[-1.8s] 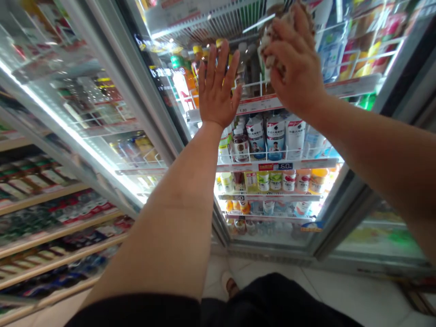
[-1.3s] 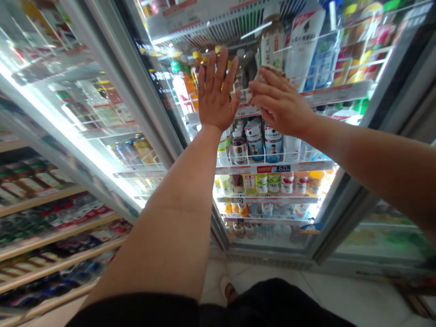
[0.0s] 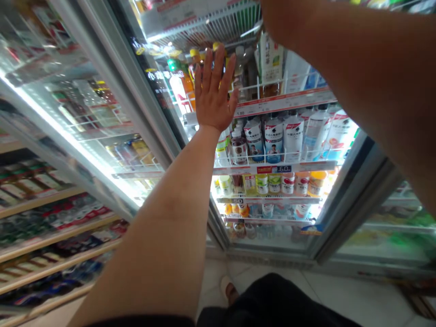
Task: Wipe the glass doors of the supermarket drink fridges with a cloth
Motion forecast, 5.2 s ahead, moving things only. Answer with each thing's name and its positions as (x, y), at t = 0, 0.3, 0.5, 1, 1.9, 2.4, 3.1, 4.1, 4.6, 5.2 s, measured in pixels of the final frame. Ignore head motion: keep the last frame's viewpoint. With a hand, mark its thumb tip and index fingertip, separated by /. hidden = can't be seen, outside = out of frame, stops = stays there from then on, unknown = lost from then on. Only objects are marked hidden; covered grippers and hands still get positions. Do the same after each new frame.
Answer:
crumpled beige patterned cloth: hidden hidden (262, 53) (275, 94) (256, 125) (271, 95) (265, 124) outside outside (242, 9)
left hand: (236, 90)/(236, 56) (236, 91)/(237, 56) (240, 95)/(237, 56) (239, 96)/(239, 52) (237, 95)/(237, 52) (235, 93)/(236, 58) (233, 92)/(233, 59) (237, 98)/(241, 55) (235, 106)/(239, 59) (235, 91)/(239, 58)

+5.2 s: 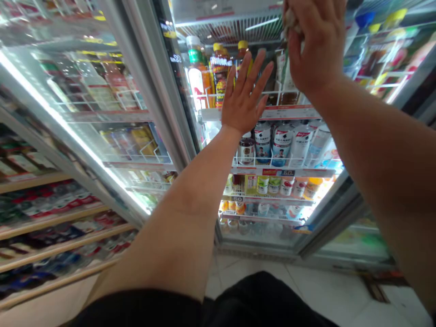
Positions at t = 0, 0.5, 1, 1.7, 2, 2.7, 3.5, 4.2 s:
crumpled beige patterned cloth: (290, 22) (292, 76) (272, 146) (272, 127) (266, 68) (263, 104) (284, 47) (291, 81)
left hand: (264, 97)/(274, 66) (264, 98)/(275, 66) (265, 99)/(274, 65) (264, 97)/(272, 67) (265, 108)/(273, 78) (262, 122)/(274, 103) (280, 87)/(304, 71) (285, 95)/(304, 88)
right hand: (294, 27)/outside (288, 99)/(279, 81) (276, 157)/(263, 151) (277, 141)/(264, 129) (269, 97)/(282, 45) (307, 94)/(321, 55) (314, 92)/(318, 56) (311, 94)/(320, 56)

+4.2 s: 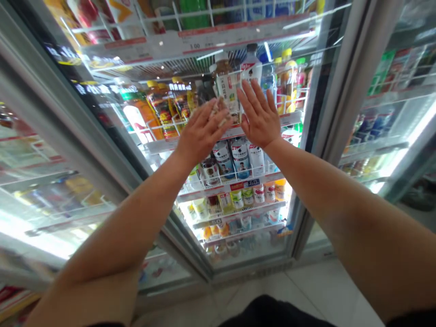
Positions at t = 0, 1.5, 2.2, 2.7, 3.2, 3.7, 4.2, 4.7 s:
crumpled beige patterned cloth: (219, 109) (215, 86) (227, 126) (235, 155) (223, 124) (201, 43) (204, 58) (206, 72)
left hand: (218, 122)/(233, 112) (219, 105)/(230, 85) (228, 150)/(239, 147) (228, 162)/(239, 162) (222, 136)/(232, 132) (213, 69)/(216, 58) (194, 35)/(202, 14) (219, 103)/(226, 91)

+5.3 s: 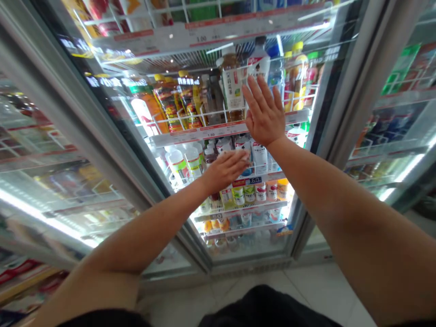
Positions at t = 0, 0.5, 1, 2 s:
crumpled beige patterned cloth: (243, 159) (228, 150) (207, 92) (216, 50)
left hand: (237, 162)/(248, 158) (224, 164)/(237, 161) (213, 124)/(223, 113) (220, 62)/(222, 51)

